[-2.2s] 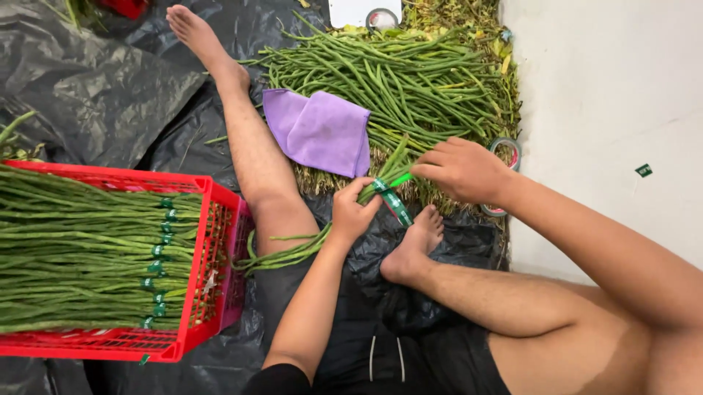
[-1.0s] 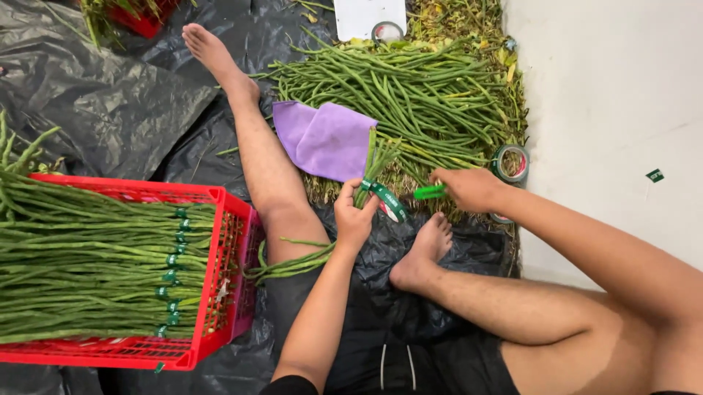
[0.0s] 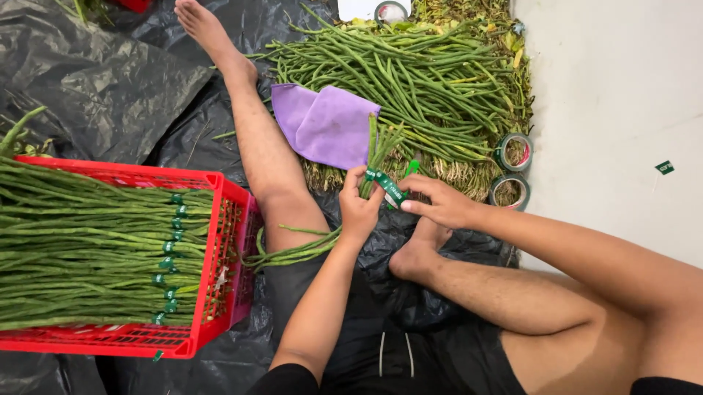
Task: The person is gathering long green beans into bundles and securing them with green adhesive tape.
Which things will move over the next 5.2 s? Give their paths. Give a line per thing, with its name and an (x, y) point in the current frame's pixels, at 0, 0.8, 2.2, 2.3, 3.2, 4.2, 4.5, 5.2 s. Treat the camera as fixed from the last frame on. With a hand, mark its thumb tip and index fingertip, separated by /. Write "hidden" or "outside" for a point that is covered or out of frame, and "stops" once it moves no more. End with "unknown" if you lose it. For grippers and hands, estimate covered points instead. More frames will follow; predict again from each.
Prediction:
bundle of long green beans: (338, 233) (333, 235) (346, 231) (346, 230) (349, 227) (351, 215) (354, 214) (318, 245)
roll of green tape: (392, 194) (445, 111) (418, 133) stops
left hand: (384, 183)/(372, 172) (359, 172)/(364, 171) (404, 198)/(400, 192) (401, 196)/(400, 191) (401, 224)/(384, 220) (380, 222)/(365, 214) (375, 218)/(362, 215) (317, 280)/(303, 268)
right hand: (404, 206)/(396, 195) (438, 140)/(440, 131) (399, 191)/(383, 177) (401, 193)/(383, 176) (433, 184)/(433, 180) (442, 173)/(433, 161) (448, 163)/(440, 149) (415, 177)/(411, 149)

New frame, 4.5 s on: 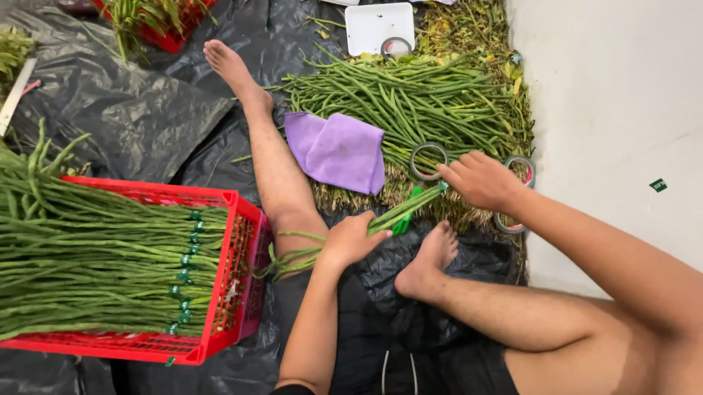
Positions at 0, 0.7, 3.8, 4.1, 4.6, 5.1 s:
bundle of long green beans: (362, 233) (328, 257) (72, 290) (79, 289) (72, 298) (60, 297)
left hand: (382, 235)/(370, 233) (326, 290)/(314, 279) (9, 297)/(13, 293) (129, 296)/(130, 301) (138, 306)/(141, 313) (146, 314)/(138, 301)
right hand: (449, 183)/(441, 170) (416, 194)/(412, 170) (188, 298)/(201, 293) (190, 294)/(187, 288) (189, 296)/(184, 286) (190, 299)/(194, 299)

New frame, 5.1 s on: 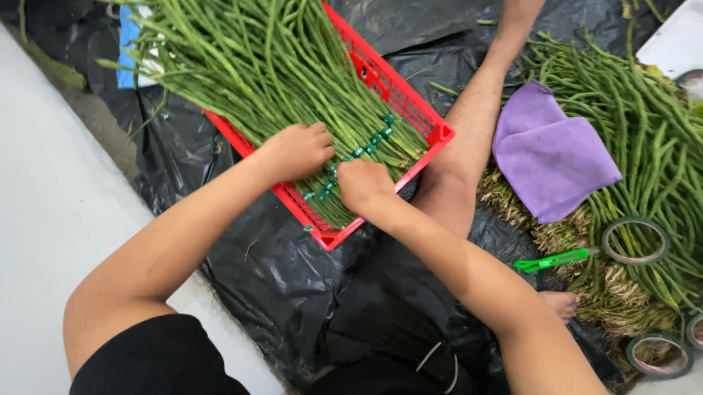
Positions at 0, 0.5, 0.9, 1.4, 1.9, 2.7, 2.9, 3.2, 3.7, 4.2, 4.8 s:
bundle of long green beans: (283, 104) (281, 95) (283, 94) (281, 95) (285, 89) hidden hidden hidden hidden hidden hidden
left hand: (317, 165)/(322, 152) (324, 180)/(366, 113) (292, 135)/(328, 84) (251, 73)/(267, 53) (243, 50)/outside (333, 183)/(371, 125) (345, 192)/(376, 131) (437, 187)/(434, 94) (549, 267)/(554, 241) (552, 260)/(555, 247) (544, 256)/(544, 244)
right hand: (353, 182)/(352, 184) (355, 181)/(355, 186) (354, 184)/(356, 187) (353, 186)/(357, 190) (353, 182)/(356, 186) (368, 208)/(381, 207) (451, 256)/(460, 250) (569, 297)/(575, 284) (630, 374)/(494, 348) (556, 345)/(482, 350) (608, 306)/(560, 312)

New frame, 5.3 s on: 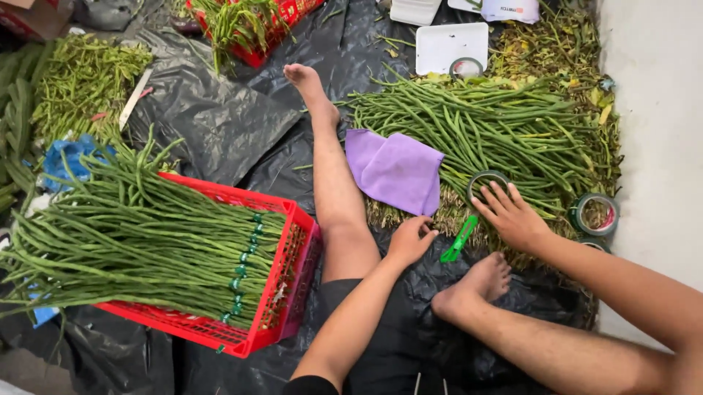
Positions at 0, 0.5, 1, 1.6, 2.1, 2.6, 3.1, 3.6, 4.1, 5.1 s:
roll of green tape: (488, 190) (488, 190) (490, 191) (502, 194) (467, 239) (468, 246) stops
left hand: (435, 234)/(431, 223) (437, 235)/(434, 224) (437, 233)/(435, 223) (436, 234)/(435, 224) (455, 257)/(459, 221) (459, 264)/(460, 239) (459, 262)/(460, 239) (461, 259)/(460, 242) stops
right hand: (496, 221)/(473, 197) (482, 214)/(464, 198) (493, 208)/(492, 202) (504, 215)/(506, 208) (487, 243)/(471, 240) (489, 264)/(477, 257) (478, 265)/(472, 253) (486, 261)/(473, 249) (487, 262)/(478, 250) (484, 260)/(478, 242)

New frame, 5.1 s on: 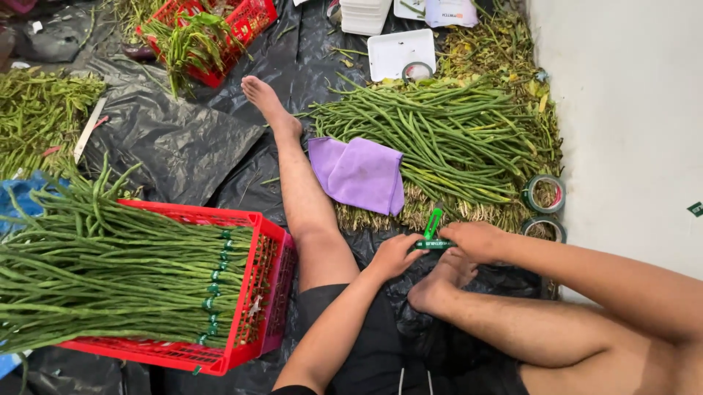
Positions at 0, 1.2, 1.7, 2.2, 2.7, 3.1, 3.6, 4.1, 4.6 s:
roll of green tape: (435, 244) (432, 239) (440, 255) (439, 259) (447, 252) (439, 246) (434, 240) (436, 239) (438, 235)
left hand: (424, 251)/(423, 239) (414, 239)/(431, 227) (426, 263)/(433, 244) (431, 270)/(432, 253) (433, 262)/(432, 247) (428, 258)/(426, 247) (425, 254)/(424, 244) (423, 248)/(424, 237) (425, 245)/(428, 234)
right hand: (451, 252)/(444, 236) (436, 272)/(434, 227) (459, 282)/(442, 242) (466, 277)/(448, 250) (462, 254)/(460, 242) (460, 260)/(459, 244) (449, 255)/(450, 241) (451, 252)/(450, 238) (439, 245)/(447, 243)

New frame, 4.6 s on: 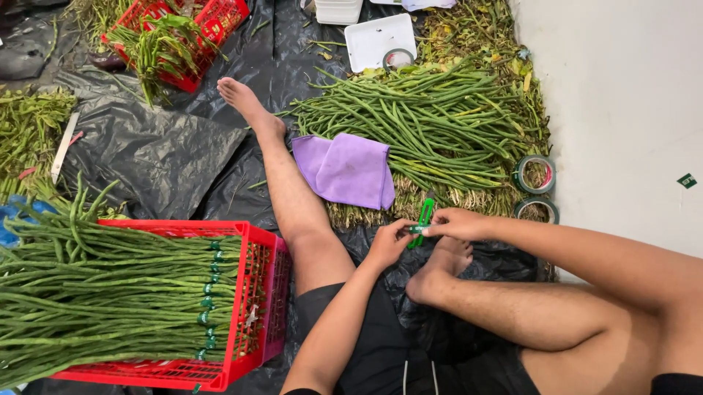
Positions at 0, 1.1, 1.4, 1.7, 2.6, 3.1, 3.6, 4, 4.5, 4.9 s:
roll of green tape: (424, 229) (470, 273) stops
left hand: (415, 237)/(417, 225) (402, 225)/(401, 218) (401, 225)/(401, 218) (401, 224)/(401, 217) (402, 224)/(401, 218) (401, 224)/(401, 217) (401, 226)/(402, 220) (402, 225)/(402, 219) (397, 220)/(396, 217) (398, 220)/(398, 217)
right hand: (429, 236)/(437, 233) (453, 223)/(452, 204) (457, 221)/(454, 207) (460, 221)/(453, 206) (460, 222)/(448, 206) (461, 223)/(445, 205) (459, 228)/(439, 207) (458, 221)/(443, 205) (455, 208)/(456, 202) (457, 198)/(455, 195)

